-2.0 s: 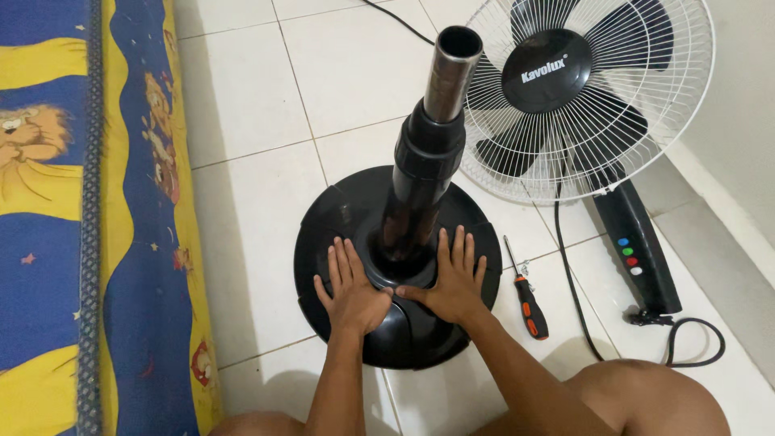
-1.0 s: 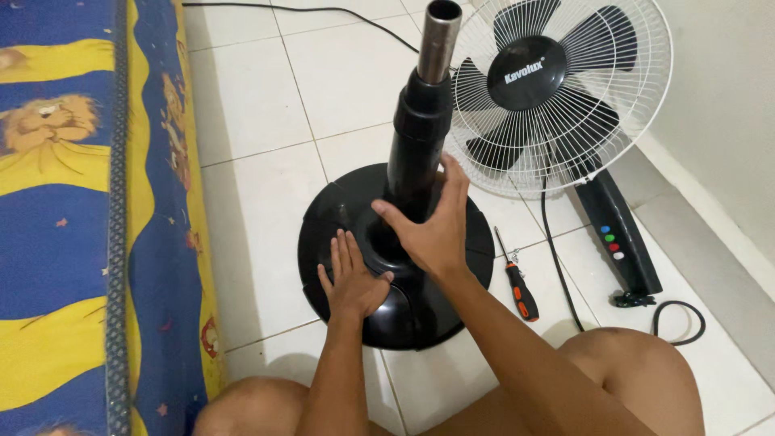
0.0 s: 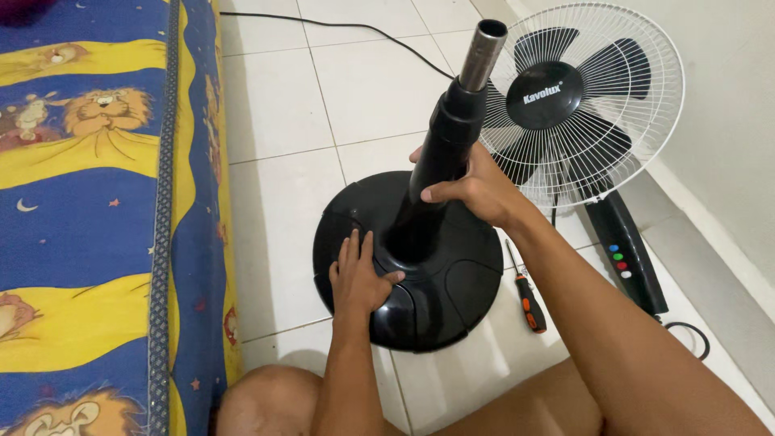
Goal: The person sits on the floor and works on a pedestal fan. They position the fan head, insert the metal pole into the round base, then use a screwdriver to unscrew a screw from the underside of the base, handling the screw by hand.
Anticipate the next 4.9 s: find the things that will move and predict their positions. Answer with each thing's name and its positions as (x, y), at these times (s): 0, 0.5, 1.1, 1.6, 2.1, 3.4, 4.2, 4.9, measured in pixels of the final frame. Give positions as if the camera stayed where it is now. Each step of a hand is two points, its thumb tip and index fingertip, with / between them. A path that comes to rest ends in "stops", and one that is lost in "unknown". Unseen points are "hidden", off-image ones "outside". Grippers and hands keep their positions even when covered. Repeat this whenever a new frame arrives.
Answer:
left hand: (403, 275)/(367, 232) (407, 275)/(375, 236) (403, 280)/(370, 238) (402, 282)/(356, 239) (376, 268)/(358, 237) (379, 266)/(372, 230) (428, 281)/(380, 233) (427, 248)/(373, 213)
right hand: (424, 199)/(420, 153) (425, 258)/(444, 210) (411, 283)/(459, 230) (408, 286)/(458, 232) (408, 286)/(439, 233) (424, 296)/(438, 242) (488, 270)/(501, 270) (476, 282)/(487, 272)

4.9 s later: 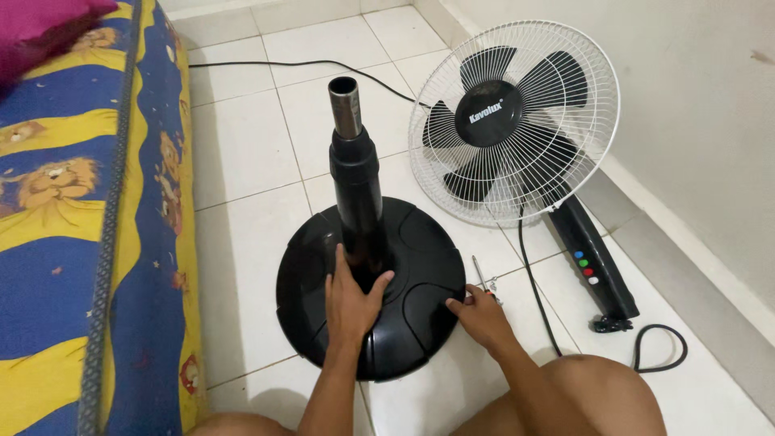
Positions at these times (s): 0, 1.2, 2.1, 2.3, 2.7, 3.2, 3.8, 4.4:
black round fan base with pole: (371, 279) (373, 284) (358, 260) (355, 257) (354, 253) (346, 238) (351, 238) (361, 271)
left hand: (391, 274)/(335, 245) (380, 244)/(330, 227) (393, 321)/(360, 278) (390, 303)/(355, 269) (380, 269)/(360, 268) (371, 222)/(356, 248) (326, 211)/(324, 175) (305, 228)/(325, 187)
right hand: (449, 302)/(463, 289) (390, 410)/(366, 343) (373, 363)/(357, 298) (371, 349)/(352, 285) (378, 334)/(371, 285) (378, 285)/(378, 243) (392, 191)/(360, 164) (404, 194)/(366, 175)

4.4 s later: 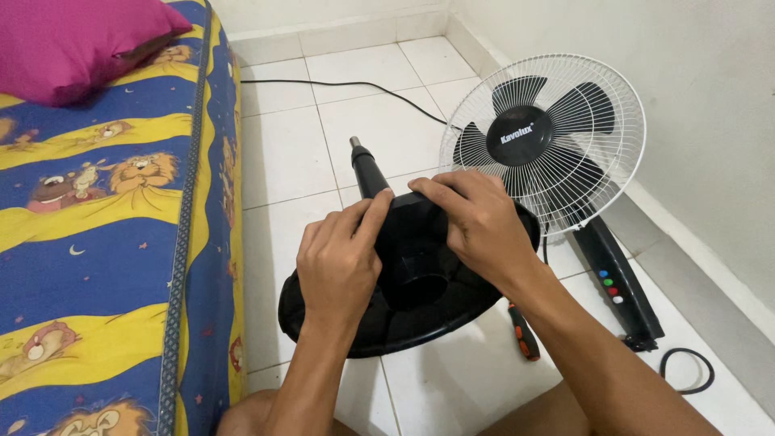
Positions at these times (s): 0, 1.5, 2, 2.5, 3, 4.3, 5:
black round fan base with pole: (408, 269) (406, 285) (415, 287) (418, 277) (416, 283) (413, 280) (424, 285)
left hand: (359, 228)/(383, 191) (375, 227)/(361, 199) (400, 245)/(386, 207) (469, 313)/(471, 281) (490, 346)/(491, 316) (484, 351)/(481, 322) (446, 327)/(436, 300)
right hand: (450, 202)/(418, 183) (437, 201)/(421, 176) (458, 207)/(457, 173) (560, 216)/(570, 191) (530, 296)/(531, 284) (528, 327)/(522, 323) (531, 286)/(534, 287)

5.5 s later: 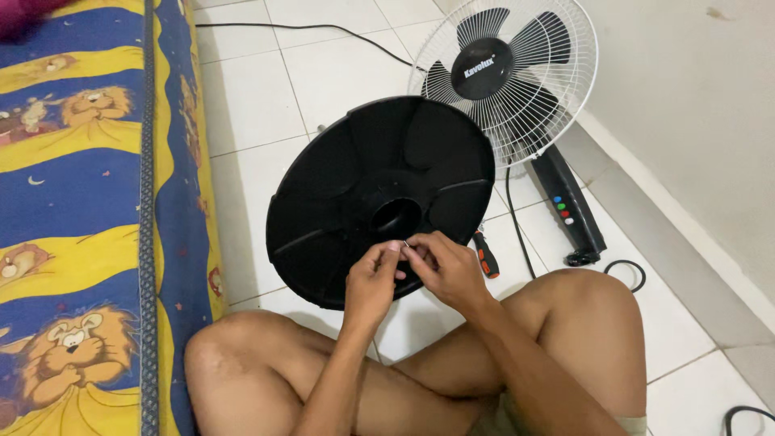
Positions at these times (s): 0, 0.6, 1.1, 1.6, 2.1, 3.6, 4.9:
black and orange screwdriver: (483, 249) (483, 249) (481, 246) (481, 247) (500, 210) (404, 265) (406, 267)
small silver screw: (403, 246) (388, 254) hidden hidden hidden (356, 208) (355, 210)
left hand: (395, 244)/(405, 246) (383, 252)/(388, 254) (408, 265)/(406, 265) (411, 246)/(407, 243) (404, 255)/(403, 254) (342, 205)/(355, 209) (344, 206)/(354, 210)
right hand: (408, 250)/(412, 240) (434, 246)/(439, 235) (483, 260)/(503, 247) (482, 265)/(492, 262) (487, 227)/(498, 227) (416, 293)/(420, 272) (421, 292)/(421, 274)

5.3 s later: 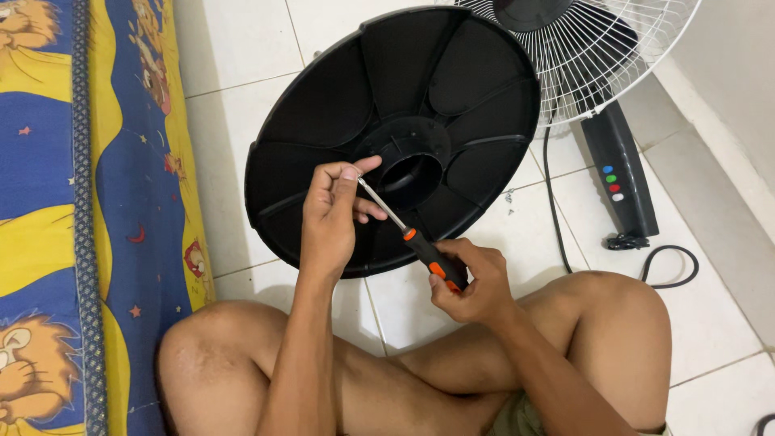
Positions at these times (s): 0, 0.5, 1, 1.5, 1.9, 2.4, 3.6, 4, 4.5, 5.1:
black round fan base with pole: (395, 143) (395, 143) (395, 143) (395, 143) (395, 143) (386, 144) (374, 147) stops
black and orange screwdriver: (418, 242) (421, 241) (418, 242) (422, 238) (430, 222) (426, 216) (420, 211) (425, 212) (429, 207) (421, 212)
small silver screw: (360, 178) (360, 177) (360, 176) (375, 162) (387, 154) (382, 151) (370, 155) stops
left hand: (346, 168)/(360, 174) (349, 170)/(364, 176) (350, 168)/(362, 177) (370, 170)/(375, 165) (382, 178)/(381, 156) (388, 184)/(378, 155) (387, 189)/(373, 166) (386, 188)/(380, 163) (389, 189)/(380, 164) (391, 188)/(376, 158)
right hand: (435, 276)/(437, 249) (441, 273)/(436, 253) (439, 271)/(423, 243) (440, 277)/(433, 240) (452, 252)/(445, 224) (446, 241)/(437, 214) (441, 228)/(442, 241) (454, 216)/(433, 241) (440, 224)/(450, 227) (456, 211)/(423, 238)

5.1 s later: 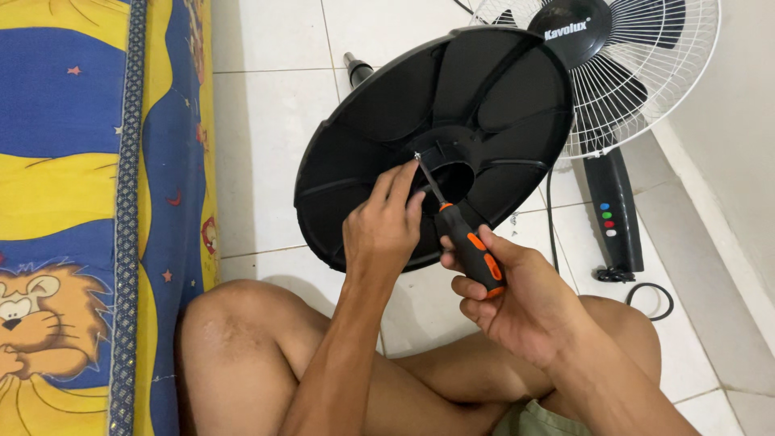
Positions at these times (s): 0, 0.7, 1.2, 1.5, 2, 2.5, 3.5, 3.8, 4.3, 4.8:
left hand: (419, 194)/(411, 162) (420, 192)/(415, 169) (431, 194)/(412, 171) (441, 198)/(414, 171) stops
right hand: (487, 223)/(451, 245) (477, 228)/(462, 248) (463, 244)/(470, 250) (475, 233)/(457, 248) (482, 221)/(458, 243) (474, 238)/(463, 248) (458, 250)/(473, 214) (492, 234)/(455, 225) (462, 272)/(491, 214) (473, 247)/(490, 221)

